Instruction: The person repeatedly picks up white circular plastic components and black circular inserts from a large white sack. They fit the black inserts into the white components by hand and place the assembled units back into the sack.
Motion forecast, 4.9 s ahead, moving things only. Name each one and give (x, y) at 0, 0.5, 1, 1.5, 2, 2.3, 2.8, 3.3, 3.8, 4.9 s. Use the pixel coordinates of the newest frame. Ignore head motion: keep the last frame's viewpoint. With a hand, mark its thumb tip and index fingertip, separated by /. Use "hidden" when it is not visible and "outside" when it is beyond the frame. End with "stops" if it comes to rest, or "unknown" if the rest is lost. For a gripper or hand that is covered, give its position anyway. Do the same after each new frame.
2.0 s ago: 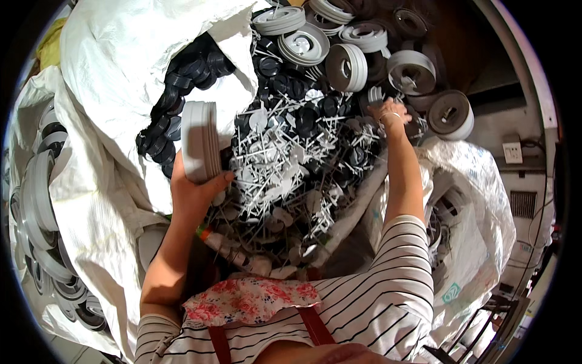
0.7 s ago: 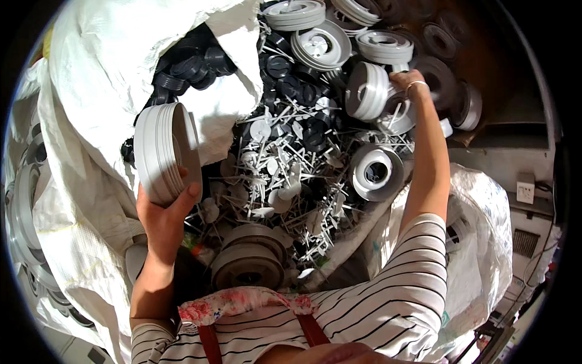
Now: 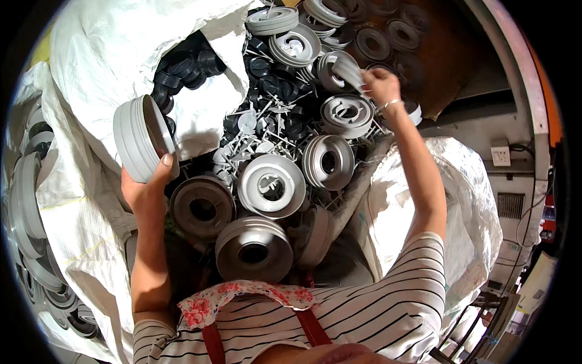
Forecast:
grey plastic ring: (145, 138) (166, 138) (157, 139) (149, 171) (132, 213) (29, 226) hidden hidden hidden hidden
grey plastic ring: hidden hidden hidden hidden hidden hidden hidden (20, 212) hidden (125, 241)
black round insert: hidden hidden hidden hidden hidden hidden hidden hidden (194, 105) (205, 131)
grey plastic ring: hidden (344, 103) (225, 141) stops
grey plastic ring: hidden hidden hidden hidden (302, 156) (252, 221) (256, 229) (247, 236) stops
left hand: (165, 156)/(154, 149) (185, 165)/(174, 152) (177, 163)/(165, 152) (174, 198)/(156, 180) (183, 250)/(117, 207) (70, 237)/(30, 214) unknown
right hand: (360, 70)/(361, 75) (337, 82)/(360, 74) (307, 59)/(308, 67) (328, 66)/(329, 53) (316, 133)/(315, 102) (266, 198)/(254, 175) (271, 247)/(269, 222) (175, 99)/(178, 82) (194, 119)/(192, 107) (209, 142)/(203, 114)

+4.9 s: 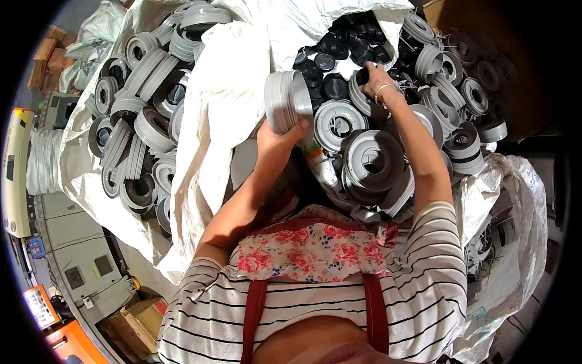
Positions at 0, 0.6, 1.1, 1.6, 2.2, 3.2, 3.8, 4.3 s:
grey plastic ring: (288, 101) (338, 133) (341, 137) (169, 50) hidden hidden hidden hidden
black round insert: (362, 76) (350, 131) (347, 146) hidden hidden hidden hidden hidden
grey plastic ring: (366, 95) hidden hidden (342, 110) (336, 113) (337, 141) (336, 131) (200, 37)
black round insert: hidden hidden hidden hidden (346, 116) (349, 148) (354, 144) hidden
left hand: (306, 124)/(297, 118) (333, 146)/(340, 131) (341, 163)/(339, 151) (250, 54)/(151, 41) (326, 112)/(318, 104) (336, 156)/(339, 137) (342, 162)/(334, 136) (260, 35)/(215, 23)
right hand: (362, 86)/(364, 65) (349, 149)/(351, 111) (347, 136)/(346, 143) (347, 113)/(362, 83) (348, 124)/(355, 94) (336, 149)/(353, 124) (351, 123)/(338, 142) (357, 71)/(359, 78)

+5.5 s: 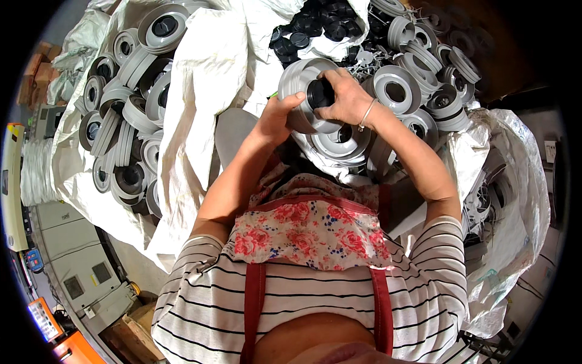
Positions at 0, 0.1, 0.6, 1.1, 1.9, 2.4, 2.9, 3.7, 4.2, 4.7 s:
grey plastic ring: (309, 95) (313, 98) (310, 95) (118, 28) (142, 82) (142, 82) (142, 82) (142, 82) (142, 82) hidden
black round insert: (320, 94) (322, 99) (321, 97) (249, 85) (142, 85) (142, 85) (142, 85) (142, 85) (142, 85) hidden
grey plastic ring: (340, 135) (340, 135) (340, 135) (341, 122) (260, 96) (278, 107) (322, 113) (315, 116) (292, 82) (131, 80)
black round insert: hidden hidden hidden hidden (333, 62) (372, 70) (321, 98) (329, 113) (307, 82) (252, 76)
grey plastic ring: (345, 143) (345, 143) (345, 143) (345, 143) (345, 143) (345, 143) (345, 143) (345, 143) (345, 143) (339, 123)
left hand: (300, 97)/(312, 92) (298, 99)/(313, 99) (309, 103)/(314, 98) (246, 37)/(185, 7) (269, 104)/(276, 79) (290, 130)/(280, 106) (305, 102)/(322, 99) (307, 111)/(319, 113) (301, 100)/(293, 90) (308, 137)/(320, 96)
right hand: (322, 111)/(322, 77) (326, 116)/(319, 80) (319, 95)/(332, 117) (346, 119)/(349, 93) (335, 60)/(343, 57) (377, 70)/(368, 69) (332, 95)/(335, 88) (326, 128)/(327, 97) (322, 118)/(337, 113) (346, 112)/(347, 95)

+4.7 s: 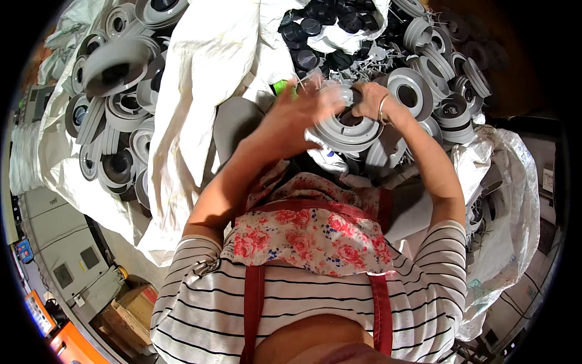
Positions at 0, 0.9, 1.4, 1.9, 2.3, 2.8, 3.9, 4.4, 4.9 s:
grey plastic ring: (118, 66) (134, 63) (134, 63) (134, 63) (134, 63) (134, 63) (134, 63) (134, 63) hidden
black round insert: (259, 63) (133, 66) (133, 66) (133, 66) (133, 66) (133, 66) (133, 66) (133, 66) hidden
grey plastic ring: (346, 121) (320, 90) (338, 112) (335, 103) (326, 62) hidden hidden hidden hidden
black round insert: hidden (333, 89) (348, 113) (349, 101) (345, 70) hidden hidden hidden hidden
grey plastic ring: (407, 95) (407, 95) (407, 95) (407, 95) (407, 95) (388, 80) (327, 88) (335, 99) outside
black round insert: hidden hidden hidden hidden hidden hidden (339, 87) (345, 104) (275, 76)
left hand: (317, 138)/(336, 97) (318, 95)/(322, 92) (326, 105)/(336, 101) (333, 115)/(336, 104) (334, 105)/(317, 72) (327, 75)/(322, 76) (321, 87)/(330, 89) (341, 112)/(340, 106) outside
right hand: (356, 112)/(358, 93) (332, 106)/(326, 72) (356, 134)/(336, 100) (342, 115)/(349, 85) (356, 91)/(346, 114) (399, 81)/(411, 70) (336, 104)/(344, 74) (359, 93)/(354, 122) (381, 103)/(392, 101)

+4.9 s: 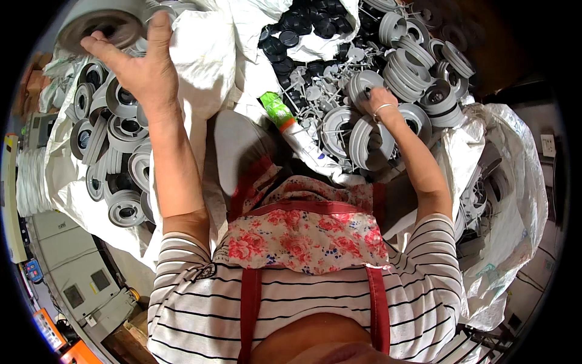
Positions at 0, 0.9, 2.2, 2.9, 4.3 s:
grey plastic ring: (103, 27) (130, 81) stops
black round insert: (252, 88) (129, 81) stops
grey plastic ring: (366, 90) (282, 72) (323, 106) (318, 97) (118, 5)
black round insert: hidden (344, 56) (336, 105) (329, 99) hidden
left hand: (174, 11)/(102, 22) (294, 71)/(289, 74) (318, 103)/(325, 103) (322, 110)/(318, 102) (158, 4)/(102, 17)
right hand: (361, 99)/(372, 95) (340, 60)/(349, 57) (335, 126)/(333, 89) (327, 92)/(330, 107) (389, 62)/(396, 57)

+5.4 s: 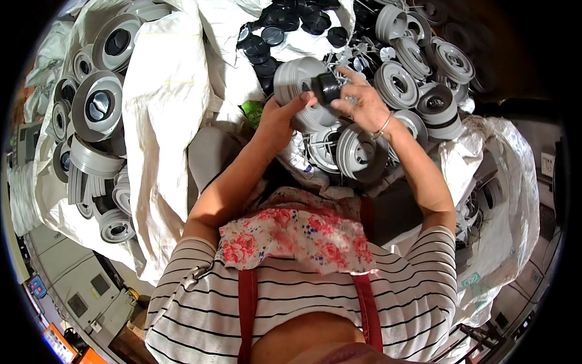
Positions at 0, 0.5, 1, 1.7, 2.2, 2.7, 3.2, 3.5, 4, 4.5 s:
grey plastic ring: (305, 93) (310, 119) (310, 120) (289, 71) (64, 117) stops
black round insert: (326, 88) (324, 124) (323, 126) hidden hidden hidden hidden hidden hidden hidden
grey plastic ring: (397, 85) (397, 85) (397, 85) (397, 85) (360, 73) (278, 57) (308, 80) (318, 117) (313, 113) hidden
black round insert: hidden hidden hidden hidden hidden (339, 36) (323, 78) (329, 115) (326, 120) hidden
left hand: (304, 96)/(305, 90) (299, 126)/(309, 122) (307, 138)/(309, 140) (302, 135)/(287, 94) (293, 113)/(310, 78) (294, 73)/(284, 70) (307, 85)/(308, 85) (308, 107)/(318, 105) (315, 147)/(305, 124) (290, 139)/(291, 92)
right hand: (336, 104)/(346, 99) (323, 143)/(320, 104) (315, 145)/(321, 107) (333, 92)/(315, 117) (360, 104)/(358, 90) (339, 44)/(338, 24) (315, 97)/(319, 65) (330, 134)/(320, 99) (326, 117)/(318, 136) (364, 136)/(371, 120)

